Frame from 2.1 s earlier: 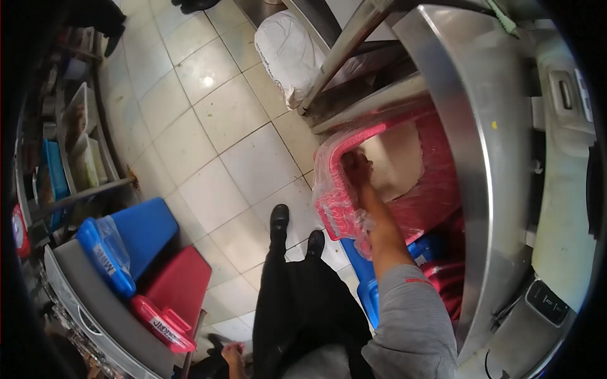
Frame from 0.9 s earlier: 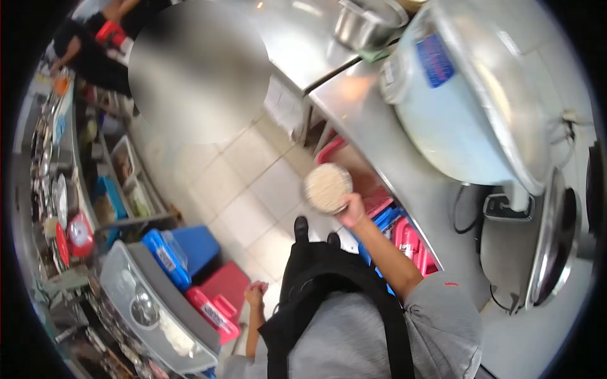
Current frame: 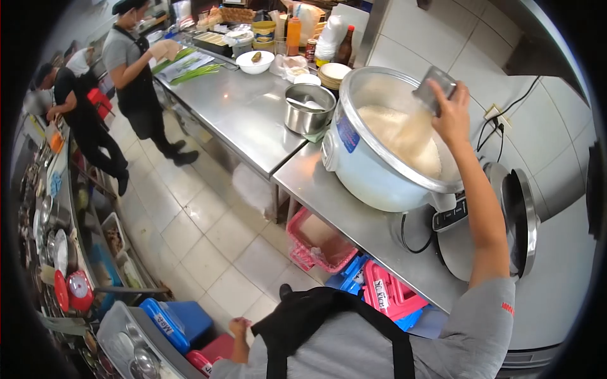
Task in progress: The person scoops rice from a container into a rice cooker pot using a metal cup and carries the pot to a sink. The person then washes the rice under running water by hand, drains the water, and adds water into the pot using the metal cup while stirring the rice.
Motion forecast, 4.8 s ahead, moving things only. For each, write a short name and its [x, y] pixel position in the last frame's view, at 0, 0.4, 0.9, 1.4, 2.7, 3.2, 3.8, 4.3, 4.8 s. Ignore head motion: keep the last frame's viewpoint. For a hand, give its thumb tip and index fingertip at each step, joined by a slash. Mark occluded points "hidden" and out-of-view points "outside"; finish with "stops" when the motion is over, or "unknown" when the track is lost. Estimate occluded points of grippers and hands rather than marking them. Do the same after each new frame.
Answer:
metal measuring cup labeled Rice: [434, 90] [332, 115] [342, 224] [328, 240] [309, 250] [420, 75] [423, 128] [424, 144] [424, 144]
left hand: [241, 320]/[243, 319] [246, 316]/[248, 315] [275, 367]/[278, 368] [266, 358]/[266, 358] [241, 336]/[241, 336] [239, 285]/[239, 285] [410, 131]/[407, 122] [435, 119]/[428, 102] [435, 86]/[427, 94]
right hand: [439, 111]/[434, 81] [360, 131]/[342, 126] [337, 220]/[338, 221] [333, 238]/[330, 238] [317, 253]/[307, 244] [446, 93]/[431, 78] [442, 147]/[435, 120] [449, 112]/[445, 106] [450, 110]/[452, 105]

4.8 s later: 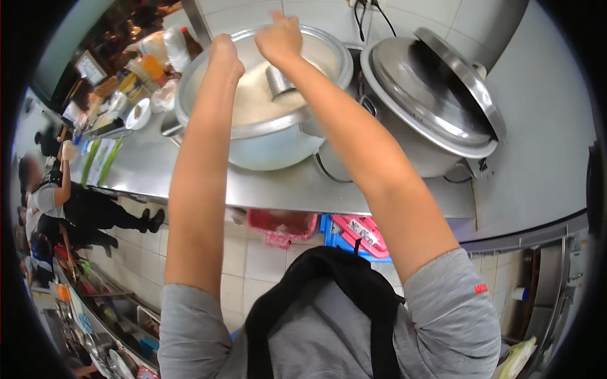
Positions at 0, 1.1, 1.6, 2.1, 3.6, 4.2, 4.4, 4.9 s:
large metal rice cooker pot: [264, 85] [264, 85] [264, 85] [264, 85] [280, 62] [454, 359] [463, 373] [497, 352]
pink rice container lid: [362, 232] [340, 235] [278, 228] [289, 222] [289, 222] hidden hidden hidden
left hand: [231, 32]/[238, 42] [216, 241]/[217, 237] [177, 284]/[179, 282] [133, 125]/[127, 115] [176, 52]/[190, 52] [488, 293]/[483, 280] [521, 326]/[515, 324] [528, 309]/[528, 305]
right hand: [253, 40]/[260, 30] [363, 211]/[368, 207] [293, 208]/[297, 206] [290, 94]/[292, 78] [375, 74]/[386, 75] outside outside outside

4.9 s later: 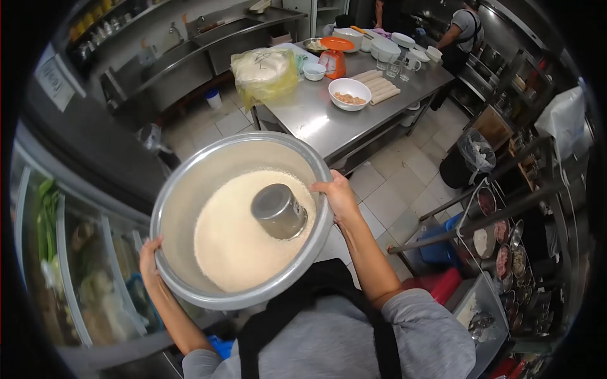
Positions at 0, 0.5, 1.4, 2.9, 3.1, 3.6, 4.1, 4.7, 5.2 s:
metal measuring cup labeled Rice: [279, 211] [279, 211] [279, 211] [279, 211] [279, 211] [279, 211] [183, 67] [184, 67] [173, 60]
large metal rice cooker pot: [242, 222] [180, 150] [161, 79] [180, 77] stops
left hand: [158, 239]/[158, 232] [121, 167]/[124, 170] [125, 93]/[125, 95] [158, 81]/[158, 83] [161, 85]/[160, 88] [164, 81]/[162, 82] [176, 69]/[177, 70] [178, 62]/[179, 62] [173, 56]/[174, 59]
right hand: [312, 184]/[313, 171] [220, 106]/[220, 105] [183, 49]/[183, 49] [194, 59]/[194, 60] [196, 62]/[198, 64] [180, 39]/[178, 44] [177, 48]/[179, 46] [187, 71]/[188, 73] [175, 56]/[176, 58]

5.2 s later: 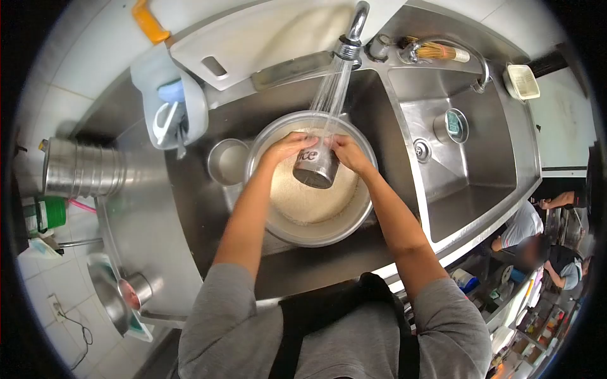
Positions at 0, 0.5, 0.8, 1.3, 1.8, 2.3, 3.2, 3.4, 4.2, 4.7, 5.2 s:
metal measuring cup labeled Rice: [317, 164] [311, 165] [318, 157] [328, 160] [341, 165] [334, 146] [334, 147] [348, 158] [343, 137] [345, 153] [339, 164]
left hand: [317, 138]/[315, 144] [303, 154]/[307, 154] [305, 148]/[312, 151] [315, 130]/[323, 129] [313, 151]/[322, 149] [322, 156]/[326, 149] [323, 157]/[324, 151] [314, 164]/[314, 160] [346, 170]/[345, 164] [339, 158]/[336, 158] [315, 150]/[324, 153]
right hand: [327, 143]/[325, 147] [308, 152]/[303, 143] [334, 141]/[333, 154] [348, 143]/[325, 148] [342, 155]/[364, 148] [352, 121]/[330, 131] [355, 129]/[334, 134] [344, 153]/[365, 134] [371, 121]/[347, 122] [367, 136]/[347, 142] [344, 100]/[353, 99]

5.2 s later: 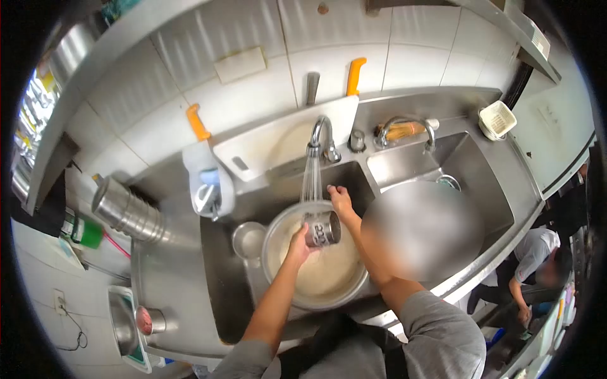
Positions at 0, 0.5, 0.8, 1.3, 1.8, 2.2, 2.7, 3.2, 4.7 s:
metal measuring cup labeled Rice: [322, 229] [323, 229] [312, 247] [534, 84] outside hidden hidden hidden hidden
left hand: [307, 223]/[315, 225] [302, 219]/[313, 220] [295, 252]/[308, 243] [359, 253]/[361, 221] [291, 281]/[292, 276] [275, 260]/[263, 254] [278, 298]/[266, 289] [308, 265]/[302, 266] [309, 249]/[304, 253]
right hand: [329, 186]/[339, 186] [330, 158]/[340, 152] [329, 224]/[338, 212] [530, 128]/[567, 108] outside/[509, 2] [316, 235]/[311, 237] [322, 235]/[323, 234] [329, 256]/[329, 263] [327, 256]/[327, 256]

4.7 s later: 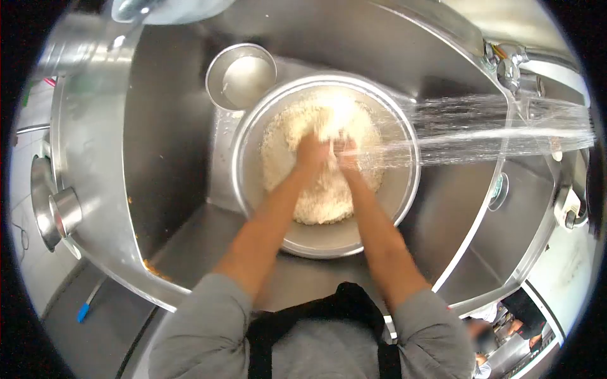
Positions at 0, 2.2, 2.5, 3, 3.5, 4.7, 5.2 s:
left hand: [333, 141]/[319, 137] [324, 140]/[322, 131] [315, 141]/[311, 126] [315, 134]/[317, 123] [329, 151]/[334, 137] [310, 121]/[315, 109] [335, 127]/[331, 126]
right hand: [343, 152]/[341, 148] [348, 137]/[353, 130] [307, 176]/[317, 155] [320, 172]/[321, 155] [324, 176]/[328, 161] [348, 125]/[349, 117] [338, 127]/[335, 124]

